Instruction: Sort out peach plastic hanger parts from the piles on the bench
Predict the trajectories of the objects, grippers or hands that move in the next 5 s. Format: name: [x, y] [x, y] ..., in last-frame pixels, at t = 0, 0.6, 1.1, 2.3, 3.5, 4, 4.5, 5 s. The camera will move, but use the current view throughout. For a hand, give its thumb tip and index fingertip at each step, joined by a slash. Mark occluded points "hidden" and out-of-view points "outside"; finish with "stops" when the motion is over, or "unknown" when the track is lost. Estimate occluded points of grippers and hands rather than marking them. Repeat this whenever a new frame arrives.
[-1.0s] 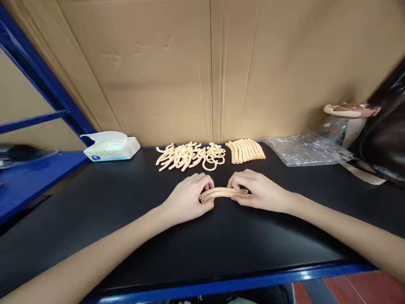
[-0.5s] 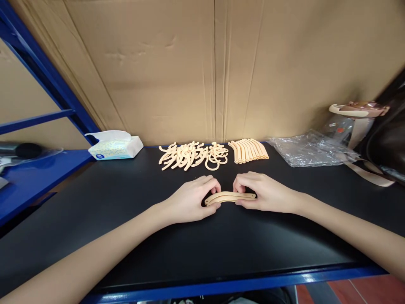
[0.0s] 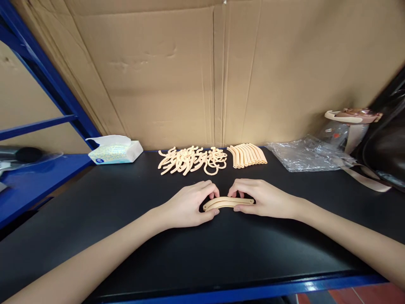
peach plastic hanger hook: hidden hidden hidden [223, 162] [213, 181] [216, 181] [220, 176] [203, 186]
left hand: [216, 212]/[216, 204] [210, 183]/[208, 186] [203, 178]/[206, 178] [206, 183]/[209, 185] [213, 176]/[213, 176] [220, 195]/[220, 192] [212, 186]/[212, 189] [198, 195]/[195, 198]
right hand: [238, 209]/[233, 202] [235, 197]/[234, 193] [230, 161]/[230, 163] [225, 175]/[230, 175] [223, 192]/[226, 194] [220, 192]/[229, 191] [222, 183]/[225, 186] [231, 173]/[233, 177]

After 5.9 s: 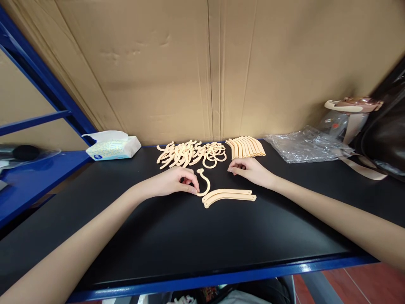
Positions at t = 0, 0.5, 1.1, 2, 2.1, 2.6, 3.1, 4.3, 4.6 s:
short curved peach hanger piece: hidden hidden hidden hidden hidden hidden [226, 159] [222, 175] [222, 175]
left hand: [201, 193]/[198, 194] [200, 193]/[199, 195] [196, 169]/[192, 175] [199, 169]/[199, 160] [199, 170]/[199, 159] [199, 167]/[194, 153] [213, 187]/[218, 168] [186, 163]/[184, 163] [187, 166]/[182, 171]
right hand: [229, 169]/[230, 173] [228, 171]/[230, 174] [228, 171]/[229, 174] [228, 171]/[229, 173] [228, 171]/[229, 174] [228, 171]/[229, 173] [237, 150]/[235, 142] [225, 177]/[222, 177] [224, 178]/[220, 177]

